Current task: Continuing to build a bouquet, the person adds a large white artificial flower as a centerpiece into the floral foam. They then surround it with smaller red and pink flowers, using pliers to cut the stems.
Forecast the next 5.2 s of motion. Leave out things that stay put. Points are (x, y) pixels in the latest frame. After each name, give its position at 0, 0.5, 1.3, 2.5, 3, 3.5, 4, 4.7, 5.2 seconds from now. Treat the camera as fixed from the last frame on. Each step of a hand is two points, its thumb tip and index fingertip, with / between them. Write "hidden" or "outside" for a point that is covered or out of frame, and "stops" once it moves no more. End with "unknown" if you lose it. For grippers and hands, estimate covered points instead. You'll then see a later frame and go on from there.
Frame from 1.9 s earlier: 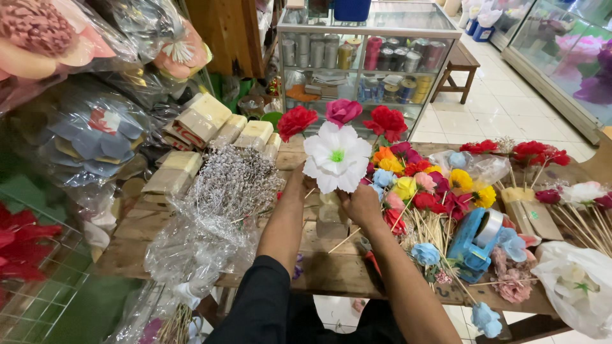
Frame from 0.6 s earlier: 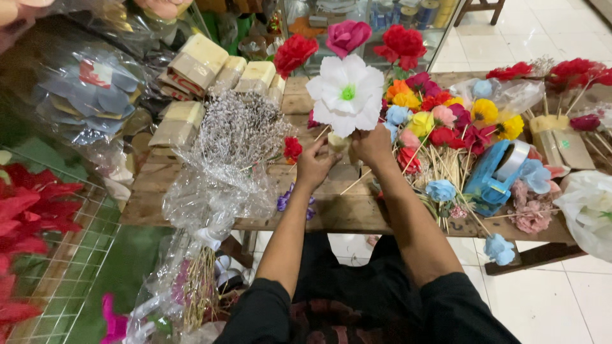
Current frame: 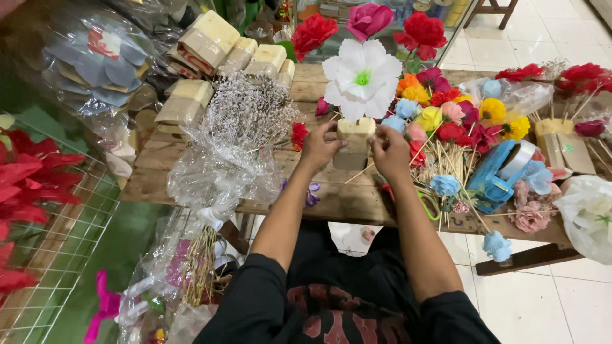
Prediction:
foam block with white and red flower arrangement: (354, 141) (356, 138) (349, 144) (348, 142) (350, 139) (351, 137) (355, 128) (348, 133) (348, 133)
magenta rose on a wooden stick: hidden hidden hidden hidden (443, 13) (441, 83) (336, 102) (319, 89) (323, 84)
red-handled pliers: (387, 191) (387, 191) (387, 191) (387, 191) (387, 191) (387, 191) (387, 191) (401, 193) (367, 210)
left hand: (355, 147)/(346, 123) (357, 148)/(340, 117) (349, 151)/(337, 127) (352, 145)/(335, 116) (351, 149)/(346, 118) (359, 125)/(347, 115) (350, 145)/(353, 122) (355, 135)/(352, 141) (354, 137)/(351, 149)
right hand: (368, 139)/(376, 126) (364, 164)/(375, 142) (357, 186)/(362, 169) (382, 117)/(384, 115) (414, 79)/(413, 77) (397, 152)/(401, 141) (371, 161)/(365, 151) (398, 212)/(416, 200) (360, 223)/(358, 223)

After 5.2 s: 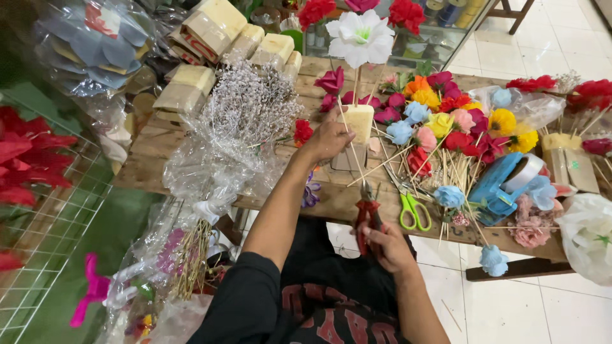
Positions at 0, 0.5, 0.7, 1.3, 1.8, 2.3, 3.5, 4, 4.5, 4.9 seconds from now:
magenta rose on a wooden stick: (331, 80) (330, 79) (332, 79) (333, 79) (341, 83) (442, 86) (428, 28) (414, 29) (414, 38) (431, 29)
red-handled pliers: (367, 215) (353, 206) (354, 205) (362, 200) (375, 188) (377, 194) stops
left hand: (359, 139)/(355, 151) (357, 137)/(353, 148) (358, 135)/(353, 146) (357, 137)/(352, 149) (360, 141)/(355, 144) (364, 150)/(358, 123) (353, 146)/(353, 110) (355, 148)/(357, 113) stops
right hand: (359, 227)/(356, 227) (346, 226)/(347, 209) (346, 224)/(347, 205) (355, 218)/(354, 218) (370, 194)/(381, 188) (376, 149)/(374, 146) (365, 101)/(363, 102) (361, 107)/(363, 108) (363, 104)/(366, 103) (374, 96)/(372, 101)

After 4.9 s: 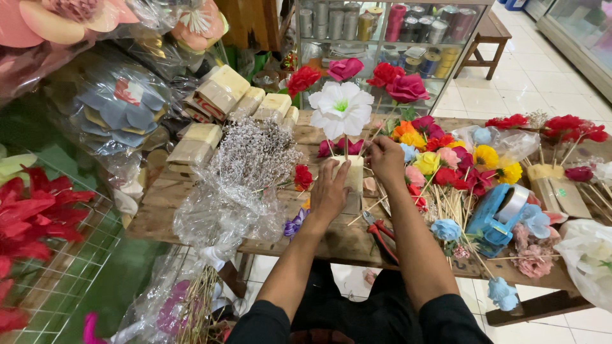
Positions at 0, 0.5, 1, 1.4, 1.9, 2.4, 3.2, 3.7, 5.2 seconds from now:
magenta rose on a wooden stick: (407, 88) (404, 95) (395, 98) (393, 100) (394, 98) (391, 98) (406, 118) (406, 126) (416, 121)
left hand: (352, 193)/(352, 163) (352, 192)/(351, 162) (353, 191)/(351, 161) (352, 191)/(352, 161) (352, 191)/(351, 160) (352, 188)/(353, 158) (354, 198)/(357, 170) stops
right hand: (366, 144)/(365, 148) (363, 146)/(364, 149) (356, 151)/(358, 151) (353, 151)/(356, 150) (356, 149)/(356, 149) (355, 150)/(355, 148) (374, 177)/(375, 164) (355, 200)/(356, 175) (370, 203)/(365, 178)

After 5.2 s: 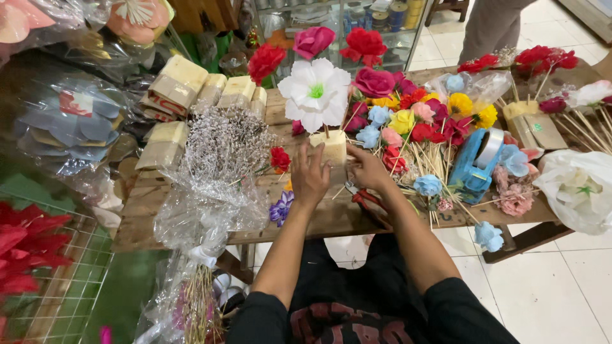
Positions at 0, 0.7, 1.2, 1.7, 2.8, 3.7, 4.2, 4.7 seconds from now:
magenta rose on a wooden stick: (374, 82) (371, 85) (372, 85) (372, 82) (359, 67) stops
magenta rose on a wooden stick: (298, 127) (298, 127) (298, 127) (298, 127) (294, 132) (283, 106) (287, 107) (288, 111)
red-handled pliers: (367, 202) (367, 202) (367, 202) (367, 202) hidden (367, 216) (355, 207) (359, 207)
light pink flower on a stick: (391, 137) (396, 129) (399, 155) stops
left hand: (332, 164)/(325, 145) (328, 168)/(322, 144) (325, 169)/(323, 146) (326, 169)/(325, 145) (343, 175)/(341, 169) (331, 142)/(332, 151) (332, 143)/(332, 151) (331, 147)/(331, 156)
right hand: (347, 174)/(338, 150) (390, 155)/(389, 153) (350, 163)/(356, 161) (350, 140)/(350, 137) (352, 184)/(347, 175) (364, 233)/(370, 240) (355, 223)/(352, 218) (358, 221)/(355, 219)

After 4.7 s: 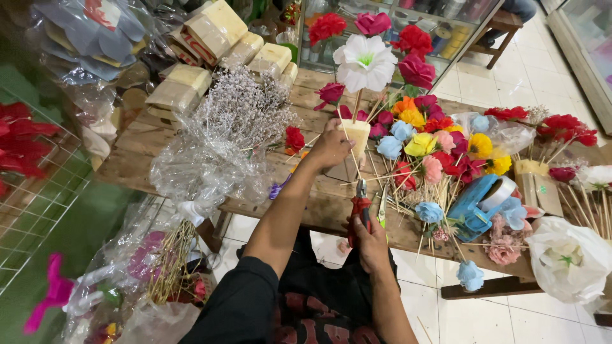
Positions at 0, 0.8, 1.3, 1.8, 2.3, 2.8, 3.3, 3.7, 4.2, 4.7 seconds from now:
foam block with white and red flower arrangement: (350, 147) (350, 147) (350, 147) (350, 147) (346, 158) (346, 169) stops
magenta rose on a wooden stick: (417, 71) (417, 71) (417, 71) (417, 71) (432, 82) (432, 96) (429, 92) stops
magenta rose on a wooden stick: (331, 94) (333, 95) (333, 94) (315, 98) (272, 91) (325, 76) (338, 63) (332, 69) (330, 73) (329, 79)
red-handled pliers: (361, 210) (362, 210) (371, 204) hidden hidden hidden hidden hidden hidden hidden
left hand: (358, 144)/(354, 153) (358, 145)/(354, 155) (358, 145)/(354, 155) (349, 146)/(347, 154) (322, 130)/(330, 137) (347, 125)/(347, 122) (345, 121)/(343, 120) (342, 125)/(342, 121) (344, 122)/(343, 124) (344, 129)/(340, 137)
right hand: (357, 223)/(355, 220) (358, 222)/(356, 219) (363, 216)/(365, 227) (376, 181)/(388, 171) (353, 156)/(355, 142) (353, 163)/(353, 146) (351, 168)/(350, 148) stops

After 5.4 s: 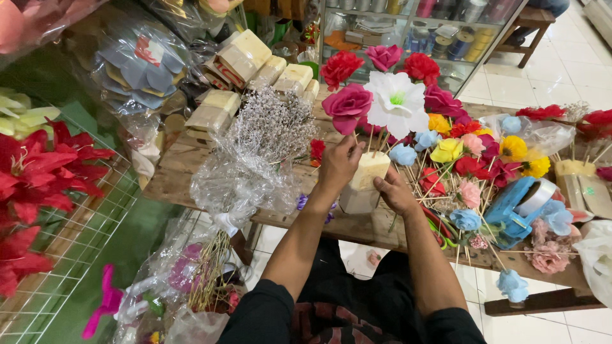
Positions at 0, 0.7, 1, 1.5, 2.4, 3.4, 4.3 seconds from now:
foam block with white and red flower arrangement: (365, 183) (365, 183) (365, 185) (368, 176) (371, 153) (368, 154) (369, 158)
magenta rose on a wooden stick: (347, 107) (348, 106) (349, 110) (343, 107) (328, 104) (318, 111) (320, 106)
left hand: (365, 150)/(355, 155) (364, 151)/(360, 152) (363, 154)/(360, 153) (363, 157)/(359, 151) (356, 169)/(351, 146) (362, 150)/(358, 138) (369, 157)/(362, 156)
right hand: (371, 181)/(370, 160) (370, 180)/(370, 159) (371, 182)/(370, 160) (370, 177)/(374, 164) (370, 158)/(381, 135) (392, 205)/(390, 200) (392, 204)/(389, 188)

